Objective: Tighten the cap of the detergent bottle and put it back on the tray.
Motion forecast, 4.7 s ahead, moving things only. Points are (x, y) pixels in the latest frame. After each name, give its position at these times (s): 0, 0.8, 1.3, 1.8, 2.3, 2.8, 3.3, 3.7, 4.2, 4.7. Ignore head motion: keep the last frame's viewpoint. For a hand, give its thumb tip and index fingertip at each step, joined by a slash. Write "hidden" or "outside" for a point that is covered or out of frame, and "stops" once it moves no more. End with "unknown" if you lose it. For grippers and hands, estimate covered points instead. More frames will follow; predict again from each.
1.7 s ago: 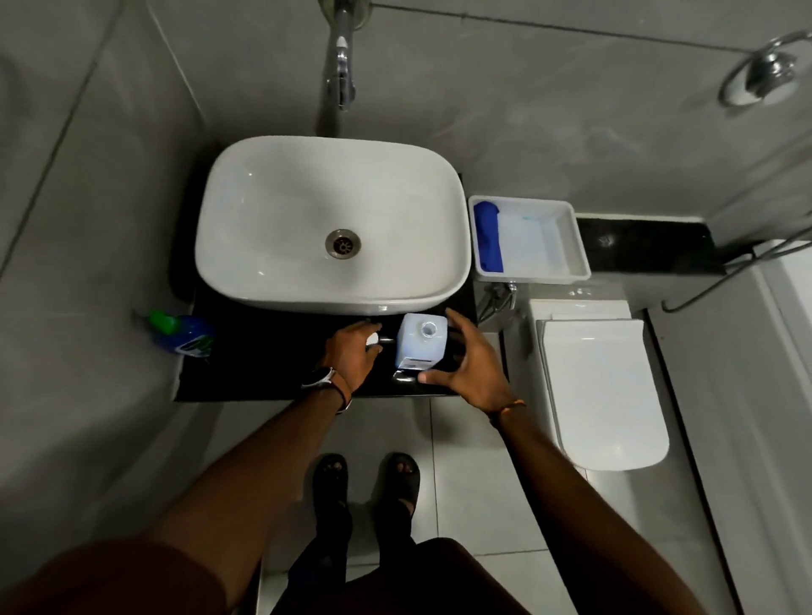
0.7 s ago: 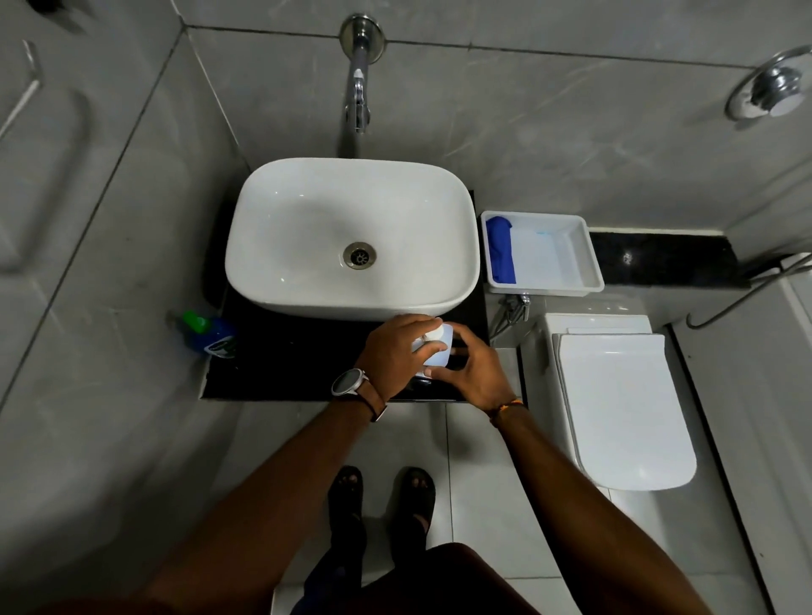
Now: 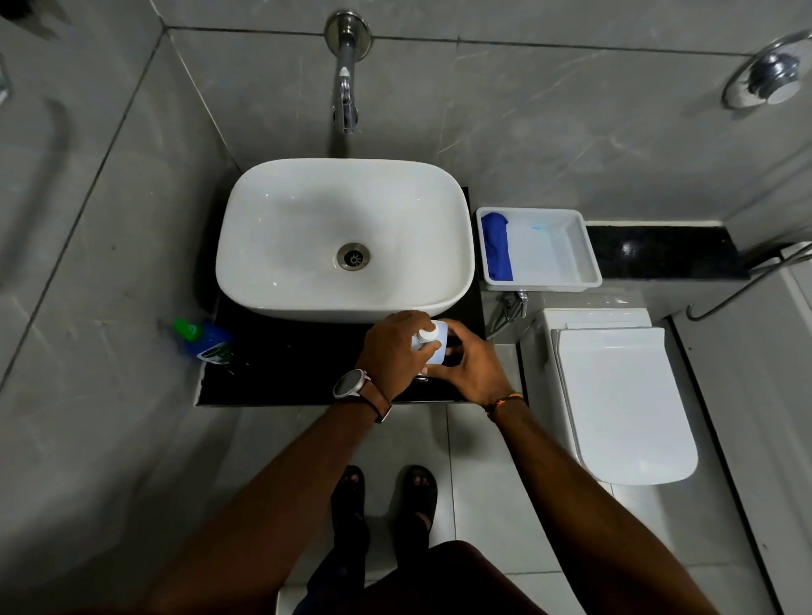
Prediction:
translucent blue detergent bottle: (434, 347) (424, 343) (423, 340) (422, 342) (420, 337) (420, 337) (418, 336) (419, 337) stops
white bottle cap: (428, 332) (421, 325) stops
left hand: (435, 347)/(427, 329) (435, 338)/(421, 317) (428, 337)/(424, 312) (426, 336)/(428, 314) (435, 343)/(430, 311) (420, 335)/(422, 306) (424, 337)/(417, 311) (425, 335)/(415, 314) (412, 328)/(423, 308) (417, 333)/(426, 313)

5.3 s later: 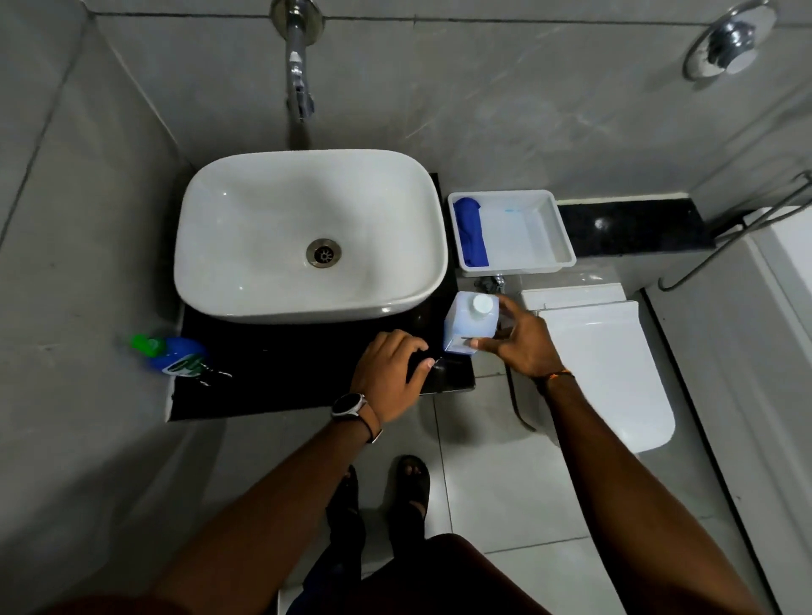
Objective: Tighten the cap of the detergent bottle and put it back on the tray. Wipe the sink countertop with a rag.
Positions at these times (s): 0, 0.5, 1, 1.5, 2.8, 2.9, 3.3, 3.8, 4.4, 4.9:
translucent blue detergent bottle: (469, 323) (527, 275) (542, 220) (536, 206) (538, 200) stops
white bottle cap: (482, 304) (547, 252) (558, 194) (550, 181) (554, 173) stops
blue rag: (471, 232) (471, 232) (471, 232) (471, 232) (468, 223) (468, 223) (484, 242) (412, 350) (363, 352) (297, 352)
left hand: (427, 358)/(421, 348) (483, 363)/(458, 322) (477, 369)/(452, 327) (475, 367)/(452, 329) (474, 369)/(452, 329) (475, 368)/(452, 328) (479, 367)/(452, 325) (405, 441)/(366, 385) (303, 476)/(266, 441) (265, 466)/(224, 436)
right hand: (469, 346)/(483, 302) (529, 289)/(547, 250) (544, 232)/(561, 201) (538, 214)/(551, 192) (467, 231)/(467, 223) (469, 233)/(472, 223) (484, 256)/(484, 230) (416, 385)/(413, 350) (352, 377)/(362, 344) (310, 381)/(288, 342)

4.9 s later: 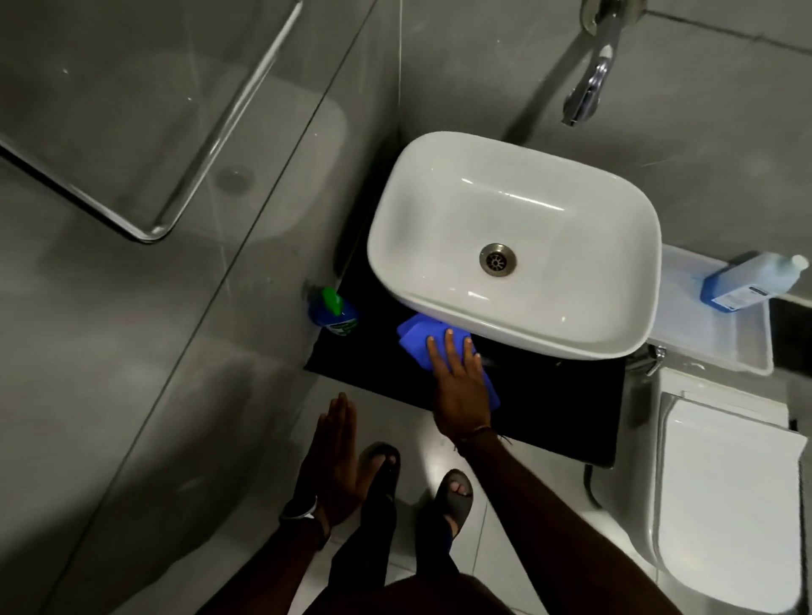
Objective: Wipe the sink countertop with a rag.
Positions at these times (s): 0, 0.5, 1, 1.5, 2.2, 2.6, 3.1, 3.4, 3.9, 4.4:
blue rag: (441, 353) (402, 351) (436, 358) (474, 383) (548, 389) (573, 398) (611, 404) (705, 393) (689, 288) (656, 275)
left hand: (380, 454)/(349, 406) (365, 467)/(335, 418) (380, 467)/(352, 419) (430, 450)/(401, 398) (468, 451)/(448, 392) (522, 463)/(502, 402) (598, 510)/(573, 440) (606, 514)/(594, 445) (600, 507)/(582, 447) (590, 507)/(578, 450)
right hand: (443, 386)/(436, 340) (412, 396)/(384, 354) (440, 394)/(420, 353) (476, 420)/(457, 384) (535, 414)/(527, 373) (565, 434)/(552, 391) (625, 451)/(604, 413) (714, 438)/(706, 398) (686, 305)/(684, 286) (637, 292)/(638, 276)

